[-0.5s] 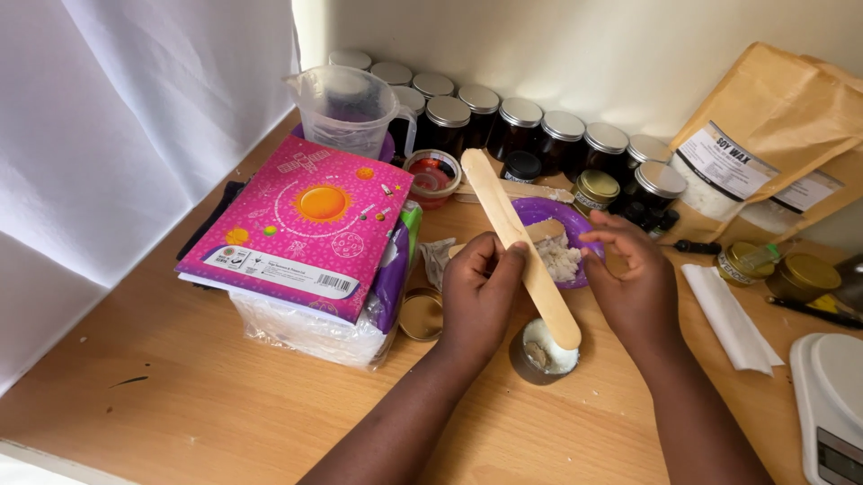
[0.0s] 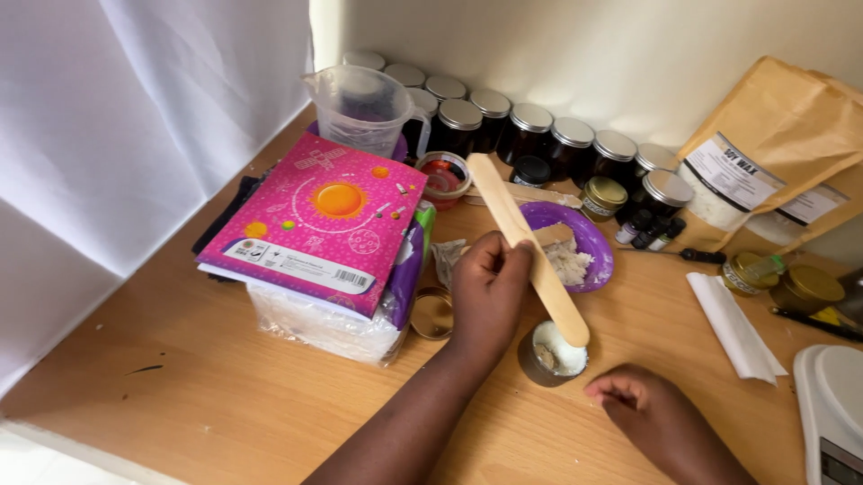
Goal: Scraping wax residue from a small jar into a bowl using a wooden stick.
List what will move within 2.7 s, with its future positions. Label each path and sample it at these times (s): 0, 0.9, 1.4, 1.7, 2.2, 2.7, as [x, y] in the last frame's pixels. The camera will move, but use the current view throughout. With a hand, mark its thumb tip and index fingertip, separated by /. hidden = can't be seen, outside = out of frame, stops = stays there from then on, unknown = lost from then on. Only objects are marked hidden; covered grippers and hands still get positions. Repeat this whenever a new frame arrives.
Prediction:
large wooden craft stick: [529, 251] [526, 251] [522, 249] [523, 251] [539, 251] [677, 218]
left hand: [525, 243]/[513, 274] [522, 244]/[503, 275] [518, 242]/[501, 273] [515, 244]/[512, 271] [533, 243]/[531, 273] [609, 366]/[580, 342]
right hand: [603, 398]/[587, 394] [572, 472]/[572, 459] [641, 318]/[640, 316] [566, 258]/[564, 248] [570, 276]/[567, 229] [704, 237]/[763, 188]

